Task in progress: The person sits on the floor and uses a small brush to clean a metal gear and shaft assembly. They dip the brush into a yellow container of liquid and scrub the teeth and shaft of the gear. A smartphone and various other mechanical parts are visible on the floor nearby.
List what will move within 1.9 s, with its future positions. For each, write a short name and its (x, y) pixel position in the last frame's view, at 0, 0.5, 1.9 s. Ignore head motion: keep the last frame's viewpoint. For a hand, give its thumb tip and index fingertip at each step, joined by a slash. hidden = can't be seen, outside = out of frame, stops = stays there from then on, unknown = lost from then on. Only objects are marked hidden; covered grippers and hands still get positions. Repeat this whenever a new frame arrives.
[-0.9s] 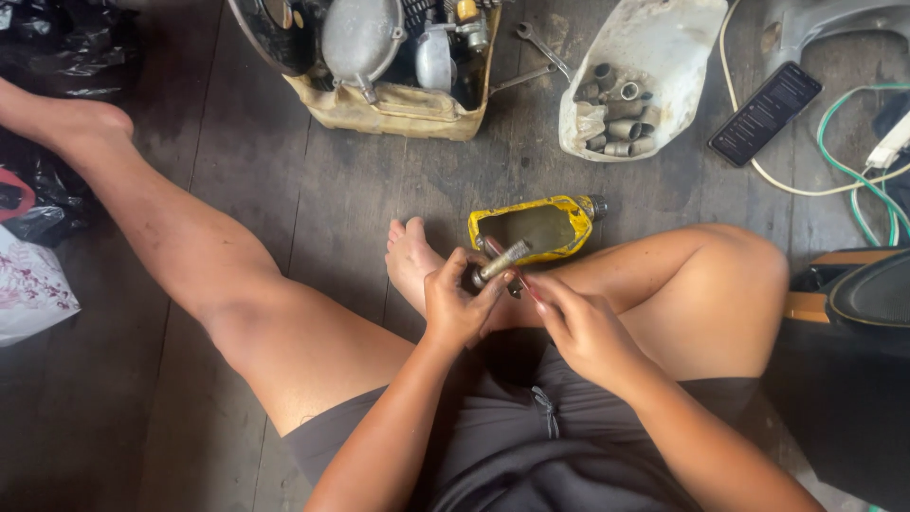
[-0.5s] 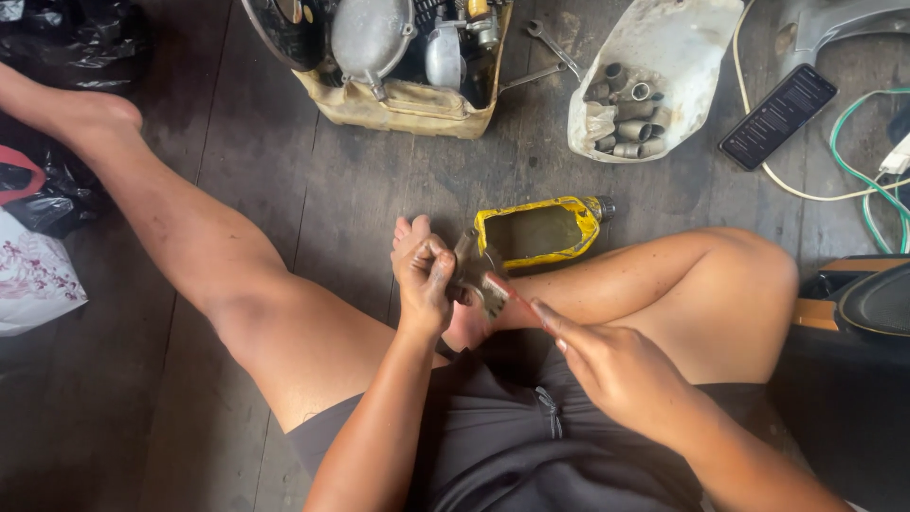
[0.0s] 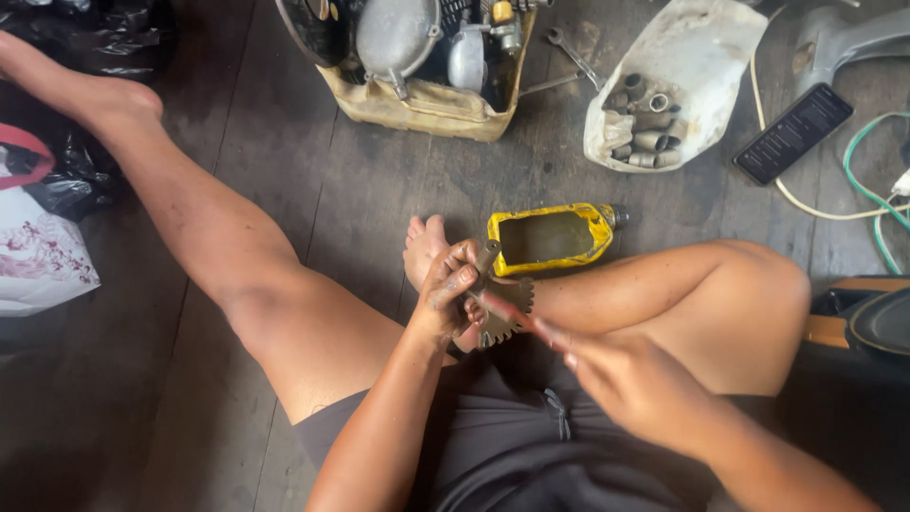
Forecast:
small red-handled brush: (526, 320) (534, 338) (561, 267)
right hand: (579, 369)/(540, 324) (575, 334)/(546, 321) (581, 271)/(586, 281)

